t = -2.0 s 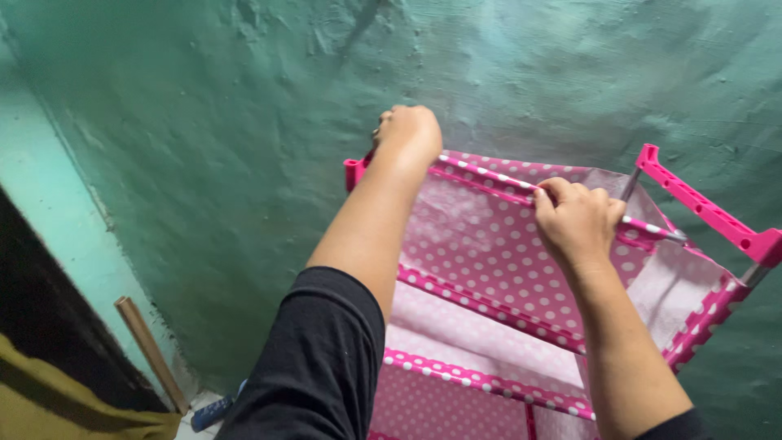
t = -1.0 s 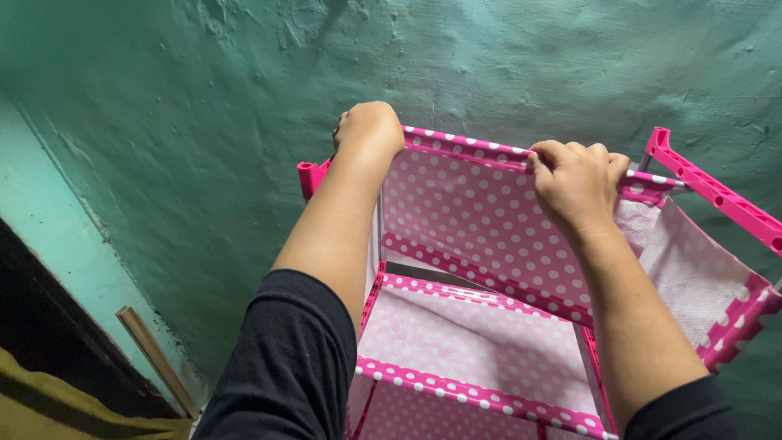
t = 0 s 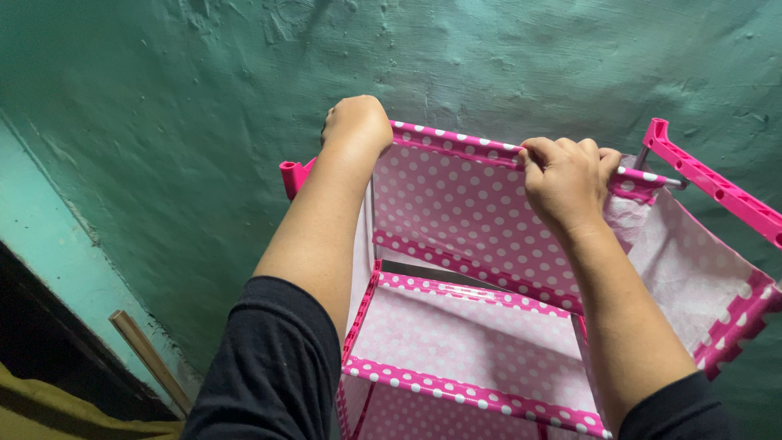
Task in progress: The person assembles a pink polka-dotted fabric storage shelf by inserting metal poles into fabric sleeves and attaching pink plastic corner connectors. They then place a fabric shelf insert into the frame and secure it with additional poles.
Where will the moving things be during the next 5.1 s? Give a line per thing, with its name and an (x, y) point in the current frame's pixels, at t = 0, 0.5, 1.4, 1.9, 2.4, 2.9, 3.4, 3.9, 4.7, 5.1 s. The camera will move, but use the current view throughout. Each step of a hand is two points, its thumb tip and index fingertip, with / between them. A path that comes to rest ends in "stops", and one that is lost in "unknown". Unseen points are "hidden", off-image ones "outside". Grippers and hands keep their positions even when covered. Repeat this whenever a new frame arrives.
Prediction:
pink polka-dot storage shelf frame: (477, 318) (478, 313) (504, 319) (496, 319) stops
polka-dot fabric shelf insert with rods: (483, 214) (491, 208) (498, 206) (491, 200) (487, 195) (491, 198) stops
left hand: (373, 145)/(367, 132) (432, 132)/(442, 116) (489, 145)/(509, 135) (487, 140)/(496, 139) (483, 142)/(496, 139) (486, 143)/(501, 138) (487, 146)/(503, 139) (492, 142)/(512, 132) (490, 144)/(513, 129) (485, 148)/(512, 139)
right hand: (523, 154)/(524, 154) (519, 151)/(520, 150) (738, 183)/(729, 186) (732, 176)/(719, 176) (743, 179)/(713, 168) (738, 183)/(712, 173) (753, 181)/(712, 169) (751, 184)/(716, 173) (740, 186)/(714, 176) (743, 191)/(718, 183)

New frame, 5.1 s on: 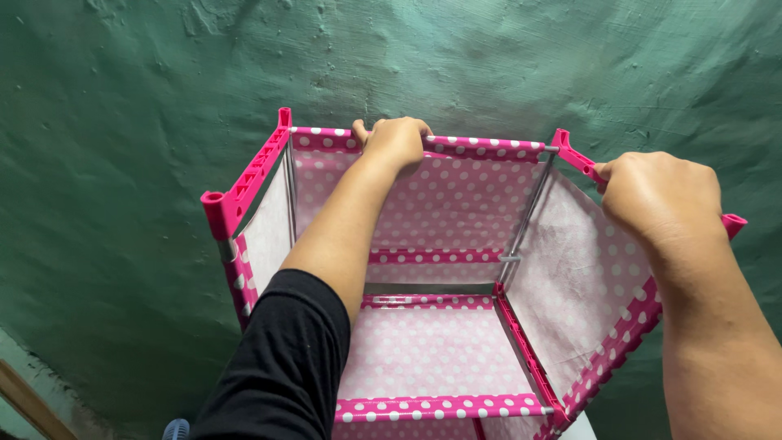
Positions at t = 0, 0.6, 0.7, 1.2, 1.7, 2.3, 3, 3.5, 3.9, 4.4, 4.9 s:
pink polka-dot storage shelf frame: (428, 315) (430, 313) (429, 314) (415, 308) (409, 317) (395, 318) (403, 316) (398, 337) (396, 342) (400, 344) (406, 344)
polka-dot fabric shelf insert with rods: (415, 199) (412, 204) (412, 204) (412, 204) (412, 204) (411, 203) (397, 195) (433, 205) (424, 222) (436, 223) (438, 210)
left hand: (404, 152)/(428, 141) (413, 162)/(434, 116) (417, 195)/(448, 147) (247, 191)/(250, 165) (228, 213)/(253, 164) (158, 180)/(246, 176) (183, 140)/(211, 121) (211, 324)/(190, 250) (210, 289)/(180, 225) (208, 287)/(168, 223) (214, 291)/(169, 222)
right hand: (615, 181)/(596, 175) (610, 180)/(593, 168) (611, 186)/(588, 170) (579, 193)/(579, 182) (487, 167)/(509, 153) (356, 134)/(346, 128) (386, 155)/(380, 142) (387, 271)/(370, 254) (376, 276)/(372, 262) (347, 263)/(340, 243) (350, 253)/(343, 238)

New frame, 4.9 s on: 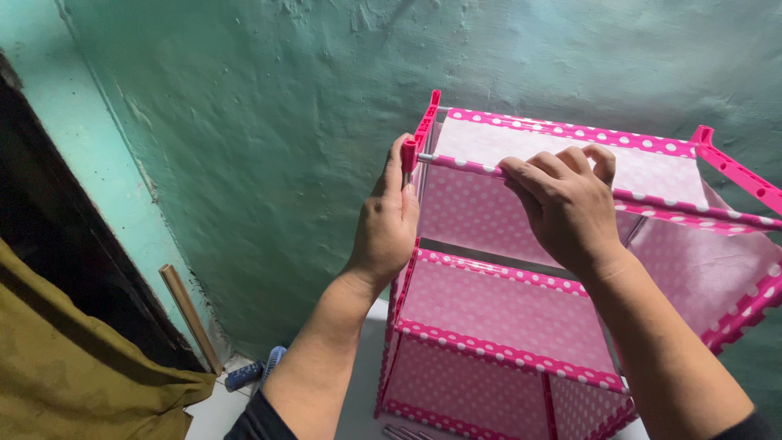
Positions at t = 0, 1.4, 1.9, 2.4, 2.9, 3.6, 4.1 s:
left hand: (410, 190)/(399, 134) (436, 171)/(455, 151) (438, 166)/(460, 152) (436, 164)/(456, 149) (444, 162)/(460, 149) stops
right hand: (508, 181)/(505, 170) (769, 246)/outside outside outside outside outside outside

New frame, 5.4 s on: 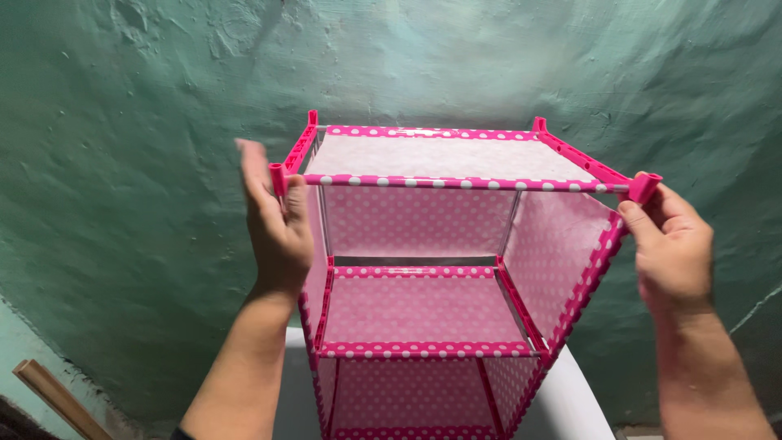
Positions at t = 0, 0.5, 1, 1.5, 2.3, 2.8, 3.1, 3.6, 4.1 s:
pink polka-dot storage shelf frame: (424, 299) (424, 306) (417, 315) (419, 313) (424, 308) (427, 298) (432, 291) stops
polka-dot fabric shelf insert with rods: (442, 158) (441, 160) (437, 167) (438, 162) (442, 162) (437, 153) (437, 153) (430, 151) (426, 151)
left hand: (297, 176)/(252, 142) (294, 176)/(284, 153) (292, 168)/(287, 161) (291, 170)/(289, 165) (308, 179)/(264, 159) (595, 197)/(601, 184) (596, 195)/(601, 183) (589, 197)/(592, 183) (595, 199)/(601, 181)
right hand: (625, 201)/(629, 176) (626, 211)/(627, 190) (623, 182)/(632, 177) (617, 216)/(632, 188) (622, 199)/(638, 181) (618, 210)/(636, 176) (615, 205)/(630, 179) (610, 207)/(625, 176) (604, 206)/(619, 179)

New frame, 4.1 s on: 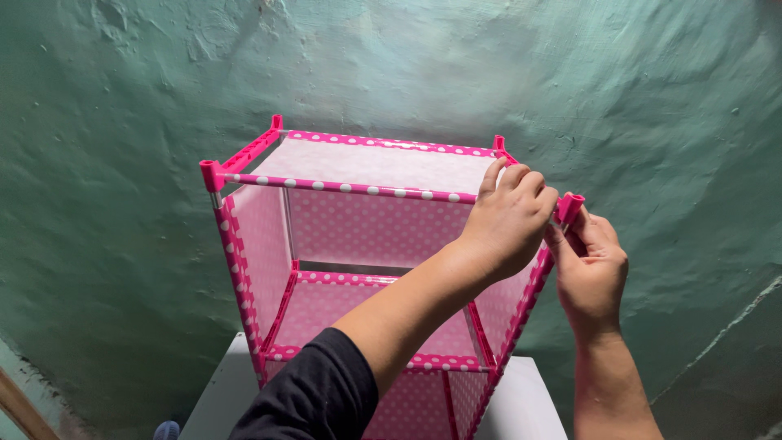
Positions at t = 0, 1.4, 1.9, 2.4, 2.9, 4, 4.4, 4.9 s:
pink polka-dot storage shelf frame: (379, 299) (377, 300) (376, 300) (377, 299) (387, 313) (389, 295) (387, 314) (384, 313)
polka-dot fabric shelf insert with rods: (381, 166) (381, 167) (376, 167) (377, 165) (386, 181) (425, 152) hidden hidden
left hand: (538, 220)/(544, 203) (545, 221)/(537, 211) (538, 220)/(535, 201) (545, 223)/(540, 201) (352, 208)/(316, 152) (282, 347)/(257, 312) (281, 403)/(260, 363) outside
right hand: (547, 227)/(561, 201) (554, 226)/(563, 199) (552, 226)/(563, 196) (551, 226)/(560, 197) (553, 231)/(573, 195) (521, 318)/(536, 286) (518, 332)/(532, 303) outside

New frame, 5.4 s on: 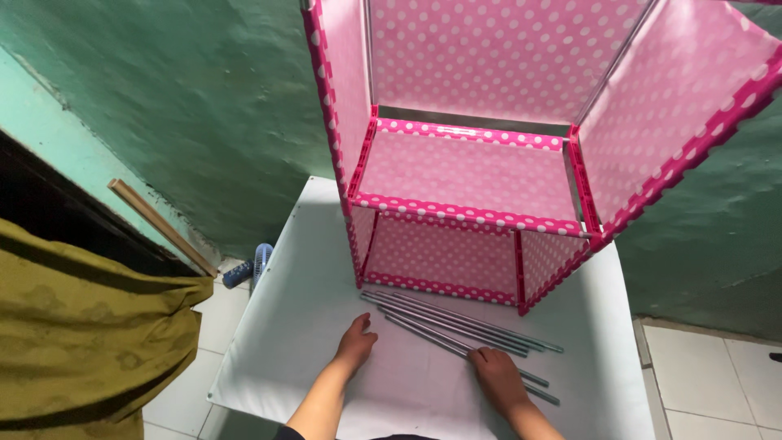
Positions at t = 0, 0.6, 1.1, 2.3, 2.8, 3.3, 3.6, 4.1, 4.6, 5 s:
pink polka-dot storage shelf frame: (470, 165) (470, 165) (469, 171) (475, 187) (473, 186) (465, 193) stops
metal pole: (470, 358) (465, 287) (443, 246) (443, 233) (450, 231) stops
left hand: (375, 334)/(367, 310) (372, 291)/(353, 264) (376, 281)/(372, 268) (367, 291)/(352, 273) (466, 268)/(471, 255) (499, 275)/(505, 269) stops
right hand: (480, 369)/(470, 356) (472, 304)/(464, 287) (447, 280)/(437, 266) (457, 280)/(455, 266) (516, 287)/(537, 288) (520, 289)/(530, 294) (521, 287)/(529, 298) (522, 285)/(533, 292) stops

